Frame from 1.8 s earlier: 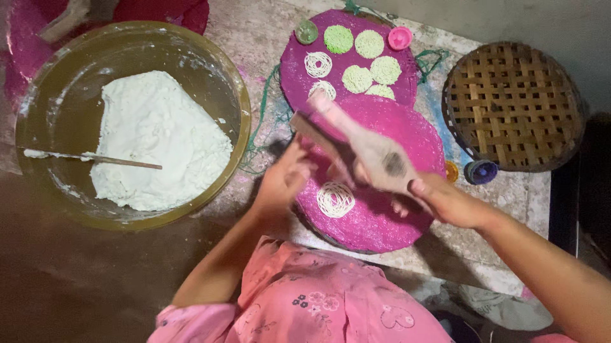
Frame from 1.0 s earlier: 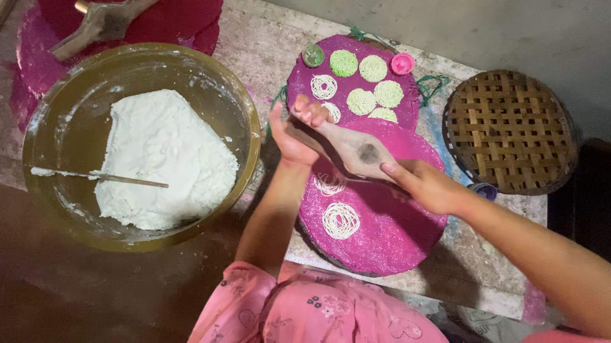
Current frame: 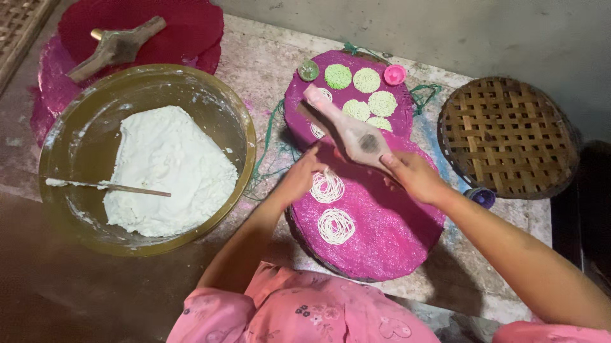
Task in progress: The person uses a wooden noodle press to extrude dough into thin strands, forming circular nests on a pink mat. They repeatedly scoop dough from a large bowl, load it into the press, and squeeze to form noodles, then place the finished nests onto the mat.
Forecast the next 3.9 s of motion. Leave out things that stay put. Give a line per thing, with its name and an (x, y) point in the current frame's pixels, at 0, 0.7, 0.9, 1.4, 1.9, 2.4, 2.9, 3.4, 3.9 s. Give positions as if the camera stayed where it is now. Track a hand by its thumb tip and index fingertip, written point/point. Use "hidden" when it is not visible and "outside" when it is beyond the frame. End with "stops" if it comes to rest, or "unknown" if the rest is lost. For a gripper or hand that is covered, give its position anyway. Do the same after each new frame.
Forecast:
wooden noodle press plunger: (363, 140) (361, 130) (363, 136) (369, 127) (374, 119) (397, 135) (396, 132) (407, 129) (417, 122)
wooden noodle press barrel with handles: (346, 152) (345, 145) (346, 151) (352, 143) (356, 132) (376, 150) (381, 146) (393, 146) (397, 134)
left hand: (314, 156)/(319, 142) (285, 79)/(305, 93) (289, 84)/(307, 99) (292, 79)/(310, 93) (337, 103)/(360, 128) (342, 104)/(357, 100) (336, 78)/(352, 95) (342, 81)/(358, 95) (381, 100)/(397, 127)
right hand: (386, 157)/(380, 174) (384, 143)/(385, 168) (383, 145)/(386, 171) (389, 137)/(394, 159) (395, 133)/(394, 149) (422, 148)/(411, 169) (419, 142)/(415, 156) (427, 139)/(425, 152) (437, 137)/(435, 152)

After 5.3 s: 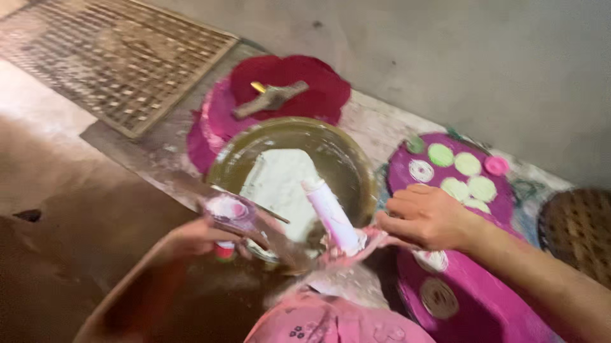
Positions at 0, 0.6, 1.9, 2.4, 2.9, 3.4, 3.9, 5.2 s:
wooden noodle press plunger: (351, 246) (241, 152) (250, 161) (237, 135) (267, 163) (259, 150) (237, 146) (218, 129)
wooden noodle press barrel with handles: (229, 212) (236, 198) (211, 204) (222, 181) (233, 199) (232, 190) (227, 181) (217, 167)
flat wooden dough spatula: (263, 209) (263, 209) (284, 152) (290, 166) (316, 162) (291, 146) (273, 174) (269, 207)
left hand: (246, 245)/(263, 237) (253, 197)/(250, 189) (218, 222)/(223, 209) (238, 196)/(243, 191) (244, 219)/(249, 175) (257, 209)/(244, 152) (244, 186)/(243, 170) (233, 166)/(219, 150)
right hand: (387, 239)/(382, 220) (269, 191)/(267, 169) (310, 168)/(290, 145) (311, 176)/(301, 159) (332, 164)/(322, 154) (308, 151)/(297, 144) (295, 189)/(281, 174) (276, 205)/(273, 203)

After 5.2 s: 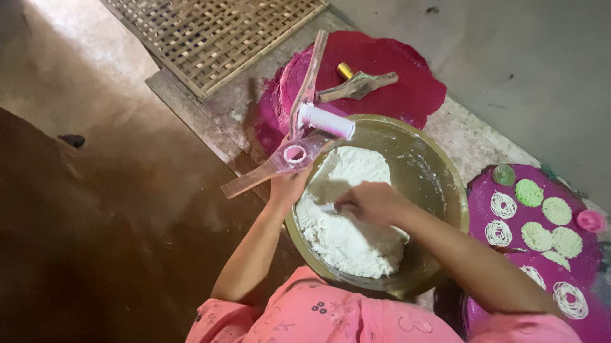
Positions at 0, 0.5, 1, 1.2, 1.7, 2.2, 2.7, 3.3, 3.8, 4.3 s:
wooden noodle press plunger: (305, 114) (315, 115) (343, 121) (340, 128) (322, 158) (286, 224) (314, 154) (350, 156) (315, 97) (478, 228)
wooden noodle press barrel with handles: (294, 155) (289, 162) (314, 162) (317, 170) (307, 201) (254, 282) (290, 198) (311, 180) (299, 134) (374, 230)
flat wooden dough spatula: (334, 207) (409, 230) (365, 232) (366, 232) (363, 231) (373, 223) (377, 227) (345, 195) (337, 192) hidden
left hand: (312, 158)/(301, 137) (307, 175)/(307, 163) (309, 166)/(356, 160) (309, 168)/(356, 162) (299, 205)/(348, 191) (265, 301)/(283, 280) (304, 201)/(290, 161) (323, 189)/(329, 164) (310, 143)/(299, 113) (379, 262)/(401, 232)
right hand: (346, 210)/(341, 205) (436, 243)/(420, 230) (377, 248)/(373, 233) (378, 247)/(375, 232) (376, 242)/(374, 229) (379, 230)/(382, 219) (392, 232)/(376, 229) (375, 226)/(365, 208) (354, 214)/(349, 191) (500, 204)/(471, 166)

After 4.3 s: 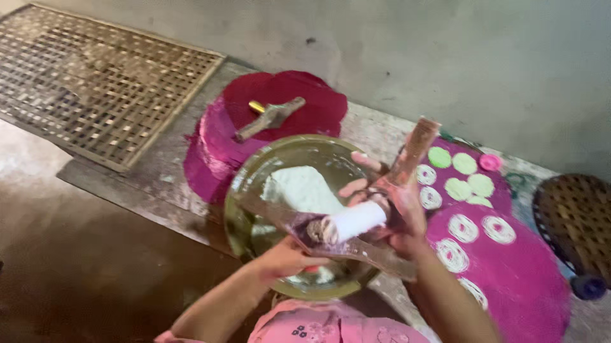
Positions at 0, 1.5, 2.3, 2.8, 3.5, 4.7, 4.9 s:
wooden noodle press plunger: (390, 198) (592, 302) (521, 297) (535, 294) (566, 301) outside (577, 301)
wooden noodle press barrel with handles: (319, 233) (546, 287) (500, 307) (510, 304) (528, 286) (576, 301) (533, 285)
round pink mat on a tray: (492, 276) (473, 274) (501, 275) stops
small white noodle nest: hidden hidden (473, 304) (473, 304) (470, 307) (355, 214) (357, 205)
left hand: (332, 260)/(342, 227) (424, 227)/(418, 203) (438, 218)/(459, 233) (448, 215)/(468, 231) (450, 309)/(471, 282) (360, 229)/(367, 210) (408, 225)/(408, 197)
right hand: (393, 174)/(369, 152) outside/(546, 321) (554, 331)/outside (565, 328)/outside (596, 339)/(548, 340) outside/(572, 321) (607, 339)/(541, 316)

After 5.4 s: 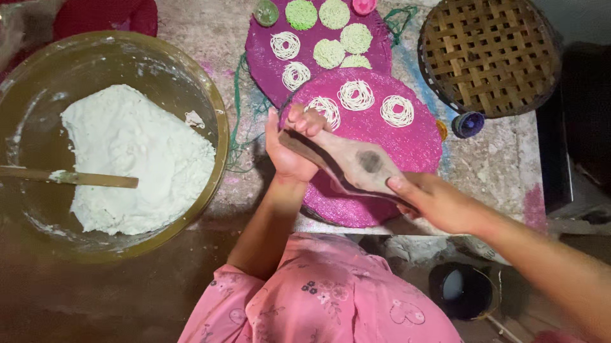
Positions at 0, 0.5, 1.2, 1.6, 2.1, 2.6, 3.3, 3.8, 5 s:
wooden noodle press plunger: (363, 160) (358, 160) (377, 148) (401, 140) (365, 125) (365, 125) (388, 107) (434, 109) (222, 237)
wooden noodle press barrel with handles: (344, 177) (340, 179) (356, 163) (375, 147) (348, 139) (348, 143) (369, 119) (405, 114) (59, 210)
left hand: (269, 112)/(292, 123) (271, 110)/(294, 124) (316, 131)/(342, 151) (323, 166)/(314, 131) (283, 72)/(303, 93) (286, 71)/(303, 91) (342, 100)/(356, 122) (345, 139)/(355, 127) (104, 238)/(118, 212)
right hand: (393, 181)/(402, 211) (390, 181)/(394, 206) (404, 169)/(408, 188) (422, 165)/(413, 183) (393, 139)/(393, 158) (395, 137)/(391, 154) (414, 127)/(414, 139) (454, 138)/(426, 149) (255, 213)/(244, 191)

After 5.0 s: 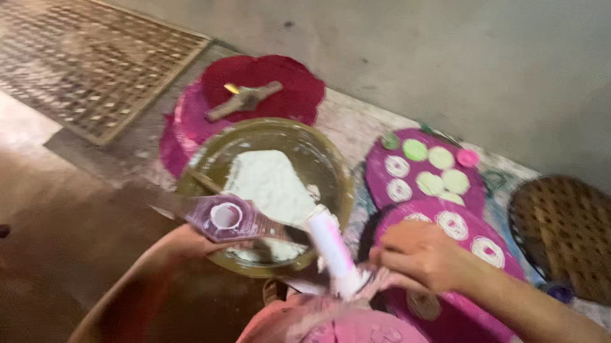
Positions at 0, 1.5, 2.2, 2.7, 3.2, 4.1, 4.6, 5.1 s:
wooden noodle press plunger: (348, 291) (198, 163) (271, 168) (265, 164) (251, 149) (215, 125) (254, 144) (328, 270)
wooden noodle press barrel with handles: (225, 218) (194, 205) (253, 203) (240, 204) (231, 194) (218, 177) (229, 194) (302, 250)
flat wooden dough spatula: (203, 181) (252, 228) (270, 191) (246, 191) (241, 185) (244, 176) (236, 187) (224, 204)
left hand: (240, 252)/(255, 237) (216, 200)/(202, 186) (263, 207)/(254, 171) (256, 206)/(242, 171) (248, 195)/(229, 161) (232, 176)/(216, 153) (248, 208)/(254, 193) (315, 269)/(323, 251)
right hand: (385, 282)/(378, 262) (271, 232)/(258, 230) (294, 203)/(285, 193) (280, 204)/(261, 190) (289, 192)/(271, 178) (276, 192)/(267, 176) (289, 172)/(269, 150) (349, 268)/(332, 247)

